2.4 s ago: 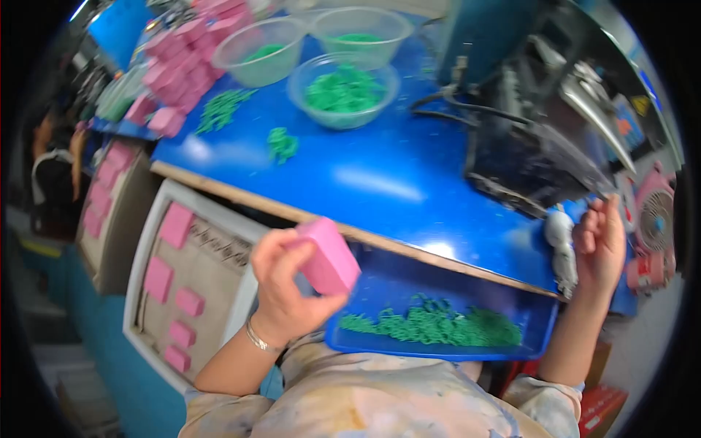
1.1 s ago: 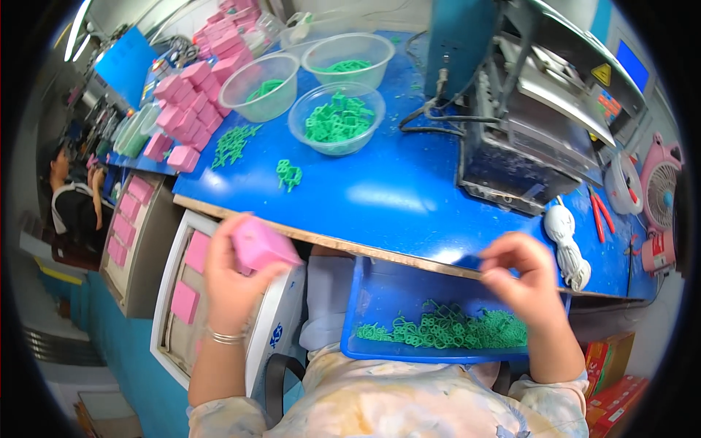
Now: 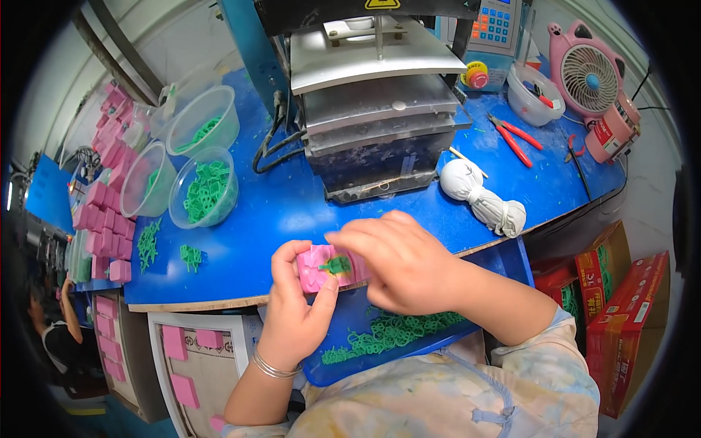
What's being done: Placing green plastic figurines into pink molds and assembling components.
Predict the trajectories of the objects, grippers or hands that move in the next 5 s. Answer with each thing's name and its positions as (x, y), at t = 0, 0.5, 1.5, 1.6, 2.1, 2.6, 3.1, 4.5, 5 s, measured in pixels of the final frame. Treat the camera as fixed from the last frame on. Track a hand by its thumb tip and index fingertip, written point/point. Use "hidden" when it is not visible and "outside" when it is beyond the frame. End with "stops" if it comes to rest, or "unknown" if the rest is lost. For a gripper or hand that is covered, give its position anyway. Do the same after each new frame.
pink mold block: (326, 268) (322, 267) (343, 246) stops
green plastic figurine: (335, 265) (365, 260) (398, 349) (400, 358) (390, 366) (380, 372) (386, 377) (367, 332) (364, 328)
pink and yellow mold insert: hidden (365, 283) (383, 355) (385, 363) (377, 369) (368, 376) (373, 383) (338, 350) (337, 352)
pink and yellow mold insert: hidden (355, 246) (409, 344) (407, 347) (400, 360) (392, 364) (397, 367) (381, 327) (381, 326)
left hand: (335, 282)/(307, 245) (326, 277)/(307, 242) (379, 360)/(367, 345) (397, 370)/(383, 368) (375, 366)/(380, 385) (356, 368)/(367, 389) (359, 374)/(352, 400) (362, 343)/(354, 326) (364, 341)/(350, 325)
right hand: (364, 286)/(340, 235) (358, 300)/(335, 239) (387, 374)/(385, 342) (386, 380)/(385, 352) (379, 384)/(383, 364) (376, 390)/(377, 368) (386, 396)/(379, 375) (377, 344)/(371, 312) (367, 341)/(378, 318)

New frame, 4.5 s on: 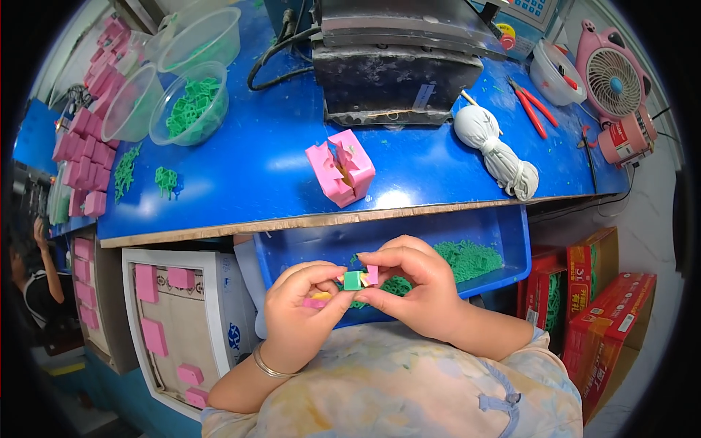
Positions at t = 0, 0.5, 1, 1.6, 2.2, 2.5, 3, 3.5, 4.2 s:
green plastic figurine: (353, 280) (350, 275) (347, 285) (347, 295) (350, 298) (276, 271) hidden hidden hidden
pink and yellow mold insert: (318, 299) (316, 300) (329, 304) (326, 311) (326, 318) (268, 304) (168, 196) (297, 291) (316, 327)
pink and yellow mold insert: (370, 276) (369, 275) (364, 280) (362, 293) (368, 292) (394, 270) (372, 271) (339, 296) (334, 318)
left hand: (345, 293)/(339, 272) (348, 291)/(334, 270) (366, 302)/(358, 263) (362, 307)/(361, 277) (359, 316)/(357, 278) (294, 283)/(277, 252) (163, 193)/(160, 155) (294, 302)/(291, 245) (312, 325)/(341, 253)
right hand: (363, 295)/(361, 256) (352, 291)/(367, 265) (363, 280)/(366, 266) (365, 282)/(366, 279) (380, 280)/(376, 284) (414, 248)/(407, 262) (395, 255)/(372, 252) (355, 294)/(338, 271) (357, 333)/(354, 332)

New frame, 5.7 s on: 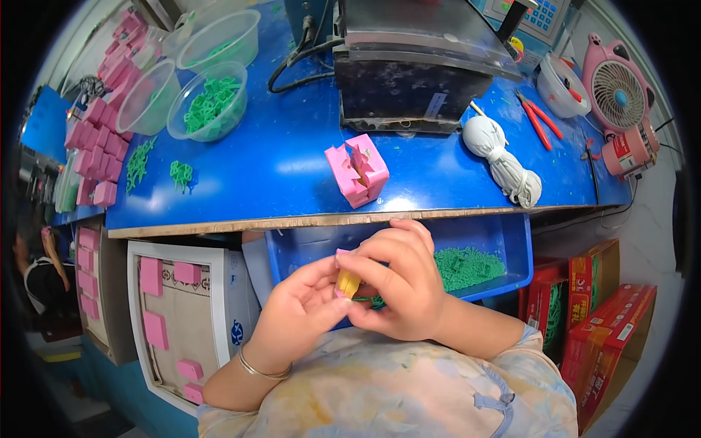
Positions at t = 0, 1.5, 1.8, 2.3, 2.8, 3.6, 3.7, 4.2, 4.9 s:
pink mold block: (357, 170) (357, 170) (357, 170) (357, 170) (357, 170) (357, 170) (357, 170) (357, 170) (321, 186)
pink and yellow mold insert: (345, 289) (360, 318) (357, 307) (356, 293) (361, 300) (368, 317) (368, 313) (409, 233) (344, 197)
pink and yellow mold insert: (347, 268) (355, 293) (356, 281) (350, 266) (351, 273) (367, 293) (369, 289) (416, 198) (346, 174)
left hand: (339, 295)/(349, 254) (334, 297)/(374, 279) (353, 301)/(374, 270) (344, 275)/(358, 249) (357, 295)/(363, 252) (352, 300)/(384, 288) (351, 294)/(382, 282) (349, 242)/(310, 183) (319, 199)/(308, 155)
right hand: (352, 300)/(347, 262) (360, 325)/(351, 275) (359, 310)/(361, 265) (365, 301)/(363, 281) (370, 312)/(370, 296) (371, 324)/(361, 274) (371, 318)/(365, 269) (390, 253)/(414, 174) (353, 212)/(345, 154)

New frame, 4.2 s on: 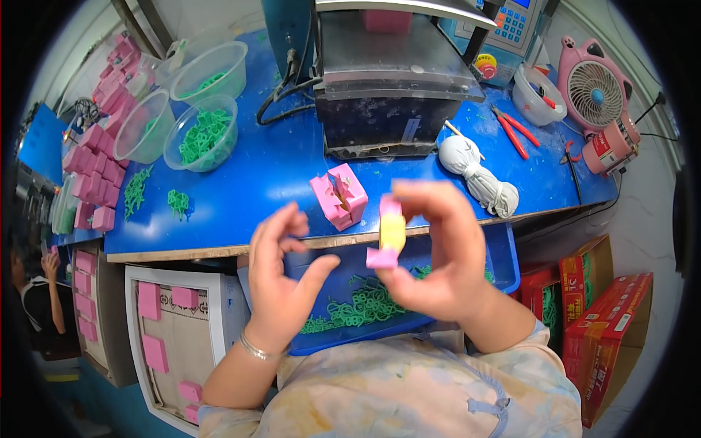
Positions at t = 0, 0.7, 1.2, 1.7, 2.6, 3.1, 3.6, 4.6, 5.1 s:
pink mold block: (340, 196) (309, 209) (322, 203) (366, 303) (361, 289) (353, 293) (353, 312) (203, 232) (286, 195)
large pink mold block: (388, 21) (388, 21) (388, 21) (388, 21) (388, 21) (388, 21) (388, 21) (425, 113) (388, 181)
clear plastic plate: (394, 60) (394, 60) (394, 60) (394, 60) (394, 60) (394, 60) (394, 60) (419, 208) (395, 243)
pink and yellow mold insert: (387, 247) (330, 219) (334, 210) (363, 307) (359, 293) hidden hidden hidden hidden
pink and yellow mold insert: (391, 217) (332, 199) (333, 201) (359, 294) (356, 288) hidden hidden hidden hidden
left hand: (337, 260)/(299, 208) (308, 222)/(297, 182) (336, 219)/(312, 176) (347, 317)/(344, 271) (350, 304)/(352, 248) (360, 321)/(347, 266) (352, 343)/(350, 287) (287, 273)/(174, 188) (310, 226)/(267, 164)
right hand: (372, 268)/(387, 195) (339, 233)/(330, 180) (349, 242)/(346, 179) (375, 299)/(359, 268) (378, 319)/(372, 286) (373, 315)/(388, 271) (364, 335)/(357, 289) (472, 264)/(406, 234) (429, 295)/(393, 269)

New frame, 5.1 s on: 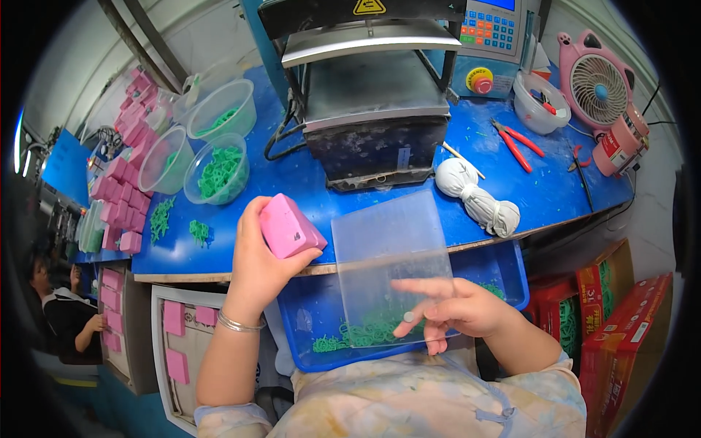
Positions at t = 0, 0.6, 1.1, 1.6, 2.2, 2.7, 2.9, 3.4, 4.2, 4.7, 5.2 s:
pink mold block: (290, 228) (294, 227) (294, 227) (294, 227) (301, 233) (302, 234) (303, 231) (290, 239) (203, 336) stops
pink mold block: (208, 401) (208, 401) (208, 401) (208, 401) (208, 401) (208, 401) (208, 401) (208, 401) (208, 401) (209, 401) (172, 322)
large pink mold block: (370, 217) (348, 270) (362, 305) (377, 228) (372, 66) hidden hidden hidden hidden hidden hidden
clear plastic plate: (392, 268) (374, 276) (376, 293) (380, 286) (377, 121) (372, 111) (375, 108) (360, 109) hidden hidden (378, 105)
left hand: (316, 254)/(274, 200) (362, 302)/(380, 281) (366, 328)/(378, 332) (301, 255)/(281, 211) (306, 239)/(284, 201) (306, 242)/(277, 203) (310, 243)/(271, 201) (297, 256)/(246, 210) (221, 339)/(196, 331) (218, 401)/(196, 394) (193, 338)/(182, 293)
right hand: (426, 317)/(395, 292) (393, 344)/(361, 313) (393, 346)/(378, 344) (432, 340)/(386, 305) (451, 118)/(411, 118) (423, 101)/(406, 135) (415, 96)/(411, 146) (404, 88)/(399, 123) (460, 88)/(471, 126) (478, 90)/(487, 119) (354, 272)/(354, 260)

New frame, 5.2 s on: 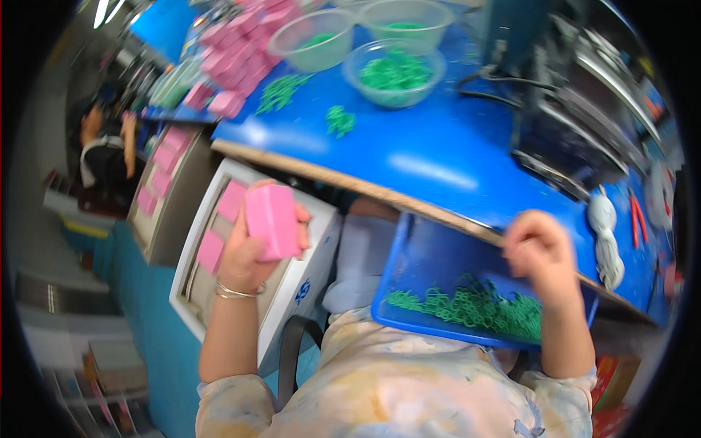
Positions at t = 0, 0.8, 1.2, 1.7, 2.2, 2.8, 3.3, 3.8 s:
pink mold block: (273, 221) (529, 211) (518, 213) (502, 211) (529, 231) (496, 181) (502, 182) (502, 182)
green figurine on pink and yellow core: hidden (498, 206) (502, 219) (512, 224) (599, 237) (561, 252) (530, 279) (503, 297)
left hand: (275, 246)/(277, 185) (498, 234)/(489, 182) (490, 232)/(489, 186) (486, 237)/(481, 186) (508, 258)/(520, 208) (487, 205)/(477, 170) (504, 295)/(525, 244) (497, 314)/(515, 284)
right hand: (518, 253)/(515, 240) (530, 226)/(548, 193) (497, 250)/(524, 195) (499, 249)/(519, 205) (616, 264)/(582, 198) (579, 274)/(551, 212) (542, 298)/(554, 224) (519, 287)/(523, 236)

